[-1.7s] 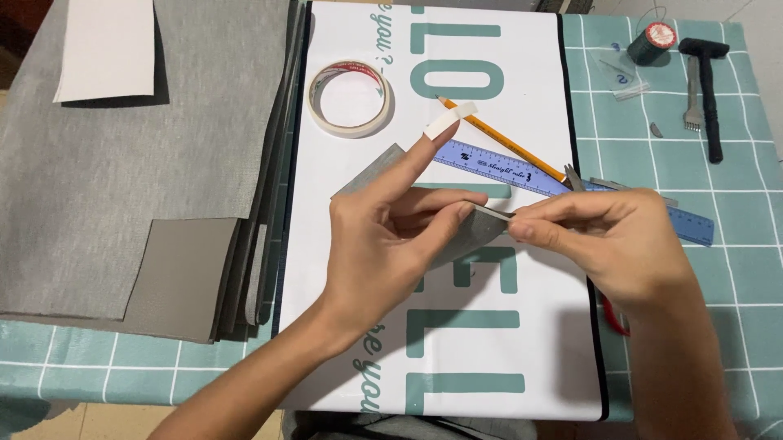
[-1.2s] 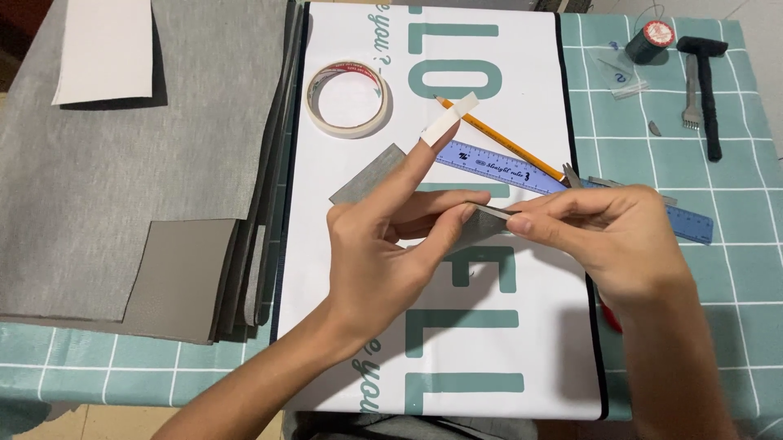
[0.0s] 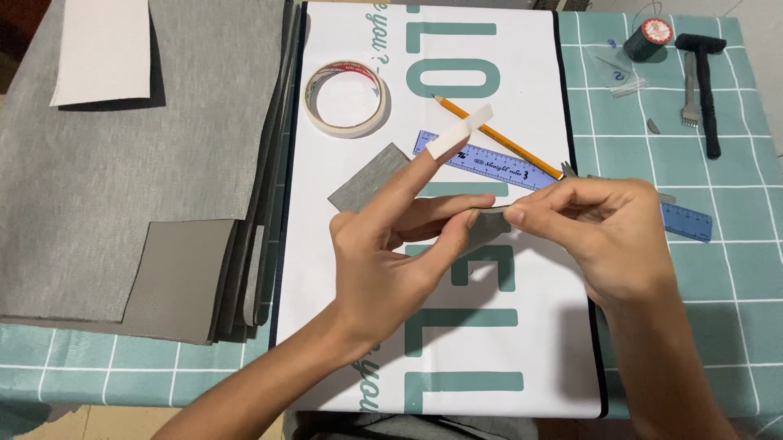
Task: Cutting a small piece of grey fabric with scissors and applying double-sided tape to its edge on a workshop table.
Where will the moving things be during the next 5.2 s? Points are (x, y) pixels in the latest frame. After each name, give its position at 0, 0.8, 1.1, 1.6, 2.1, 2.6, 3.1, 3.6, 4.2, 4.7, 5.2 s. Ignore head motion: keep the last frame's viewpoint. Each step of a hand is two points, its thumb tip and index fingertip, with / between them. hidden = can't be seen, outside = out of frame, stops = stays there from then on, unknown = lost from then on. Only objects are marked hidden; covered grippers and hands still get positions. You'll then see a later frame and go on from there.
grey fabric piece with taped edge: (481, 227) (474, 220) (473, 222) (463, 236) (464, 246) (469, 241) (467, 245) (468, 244) (480, 235) (480, 277) (464, 256)
white strip of double-sided tape: (459, 131) (434, 117) (433, 128) (436, 110) (445, 113) (444, 113) (443, 107) (449, 111) (450, 106) (504, 186) (497, 189)
left hand: (469, 213)/(452, 142) (457, 197)/(430, 125) (463, 200)/(439, 135) (484, 215)/(441, 118) (450, 213)/(449, 116) (473, 203)/(448, 121) (454, 207)/(445, 111) (477, 212)/(454, 116) (467, 214)/(458, 110) (494, 251)/(509, 186) (475, 221)/(492, 185)
right hand: (513, 212)/(520, 222) (503, 215)/(500, 183) (497, 205)/(493, 202) (501, 208)/(497, 206) (498, 210)/(493, 208) (547, 185)/(498, 197) (497, 209)/(494, 204) (495, 210)/(490, 207) (519, 195)/(503, 192) (529, 191)/(520, 179) (520, 196)/(521, 186)

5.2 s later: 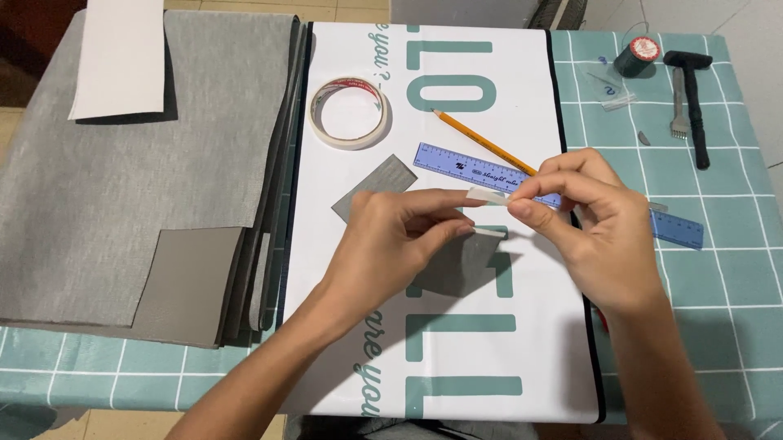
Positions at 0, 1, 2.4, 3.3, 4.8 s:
grey fabric piece with taped edge: (460, 260) (465, 253) (465, 234) stops
white strip of double-sided tape: (491, 197) (576, 83) (571, 108) (572, 115) (573, 123)
left hand: (470, 228)/(485, 193) (470, 223)/(460, 193) (465, 202)/(462, 202) (467, 204)/(469, 201) (463, 202)/(461, 211)
right hand: (513, 204)/(514, 194) (499, 219)/(576, 109) (484, 226)/(550, 140) (484, 228)/(552, 148) (482, 227)/(551, 154)

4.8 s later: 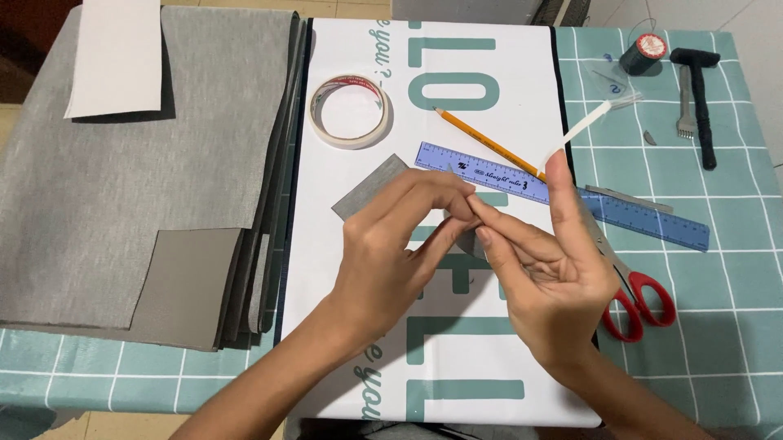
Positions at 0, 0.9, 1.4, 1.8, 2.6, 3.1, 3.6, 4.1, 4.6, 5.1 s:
grey fabric piece with taped edge: (465, 240) (466, 239) (469, 246) (481, 244) (472, 240) (483, 225) (486, 226) (493, 249) (477, 247) (464, 245)
white strip of double-sided tape: (580, 126) (566, 114) (557, 120) (554, 125) (569, 112) (616, 108) (583, 116) (595, 108) (594, 104) (587, 105)
left hand: (466, 207)/(464, 216) (475, 198)/(467, 202) (473, 199)/(474, 204) (484, 215)/(474, 220) (481, 219)/(477, 225) (503, 242)/(511, 215) (470, 210)/(476, 169) (486, 214)/(492, 195) (472, 212)/(476, 212) (463, 205)/(469, 206)
right hand: (485, 231)/(558, 158) (493, 224)/(563, 143) (493, 221)/(554, 146) (494, 221)/(553, 151) (499, 215)/(566, 140) (525, 199)/(603, 141) (533, 198)/(580, 140) (532, 211)/(589, 136) (531, 211)/(588, 131) (520, 209)/(582, 130)

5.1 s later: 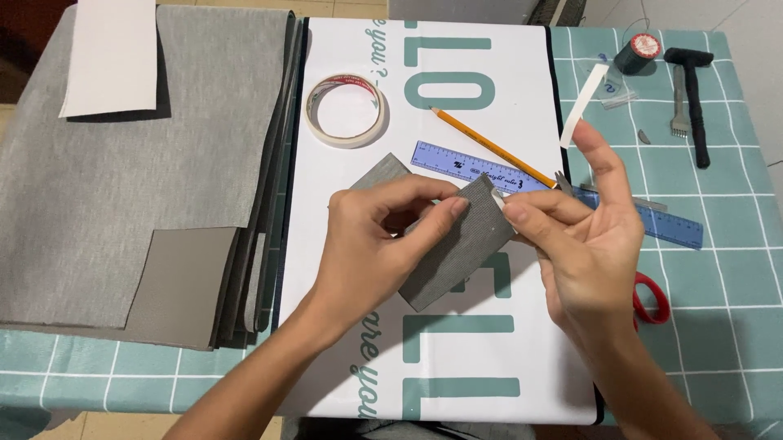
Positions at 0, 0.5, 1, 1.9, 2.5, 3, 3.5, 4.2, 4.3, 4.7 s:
grey fabric piece with taped edge: (460, 244) (468, 223) (486, 209) (482, 202) (456, 211) (450, 214) stops
small grey fabric rectangle: (373, 183) (379, 188) (382, 190) (498, 199) (473, 233) (473, 233) (474, 237) stops
white strip of double-sided tape: (582, 104) (593, 101) (610, 103) (535, 131) (574, 107) (574, 108) (576, 108) (578, 110) (580, 110) (585, 107)
left hand: (459, 204)/(465, 205) (413, 172)/(421, 179) (381, 208)/(354, 189) (485, 232)/(495, 204) (466, 211)/(464, 186) (468, 213)/(472, 199) (469, 217)/(471, 203) (471, 218)/(473, 207) stops
right hand: (516, 208)/(577, 130) (523, 208)/(589, 127) (538, 192)/(599, 127) (531, 189)/(534, 150) (504, 211)/(567, 134) (506, 205)/(571, 133) (508, 210)/(573, 135) (517, 204)/(574, 136) (518, 204)/(576, 135) (518, 203)/(581, 134)

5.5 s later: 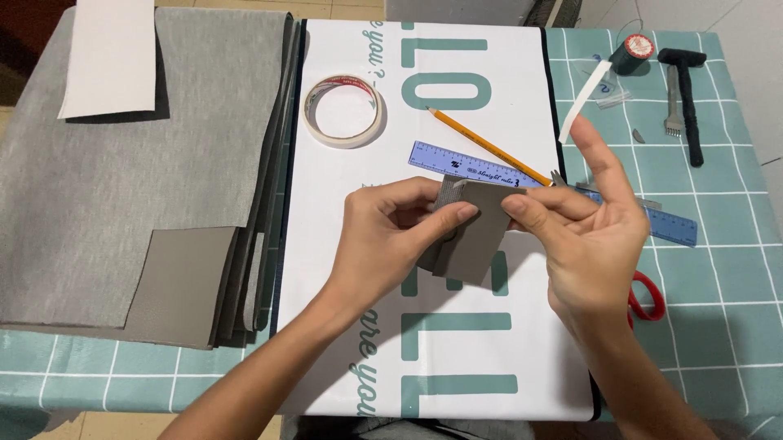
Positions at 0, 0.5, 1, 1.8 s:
grey fabric piece with taped edge: (445, 208) (446, 213) (457, 231) (466, 231)
small grey fabric rectangle: (475, 233) (474, 240) (471, 255) (478, 246)
white strip of double-sided tape: (584, 99) (573, 96) (569, 89) (580, 92)
left hand: (472, 207)/(464, 221) (472, 210)/(468, 218) (477, 225)/(477, 225) (481, 212)/(473, 207)
right hand: (511, 199)/(579, 123) (500, 204)/(568, 119) (492, 216)/(562, 118) (499, 210)/(575, 117)

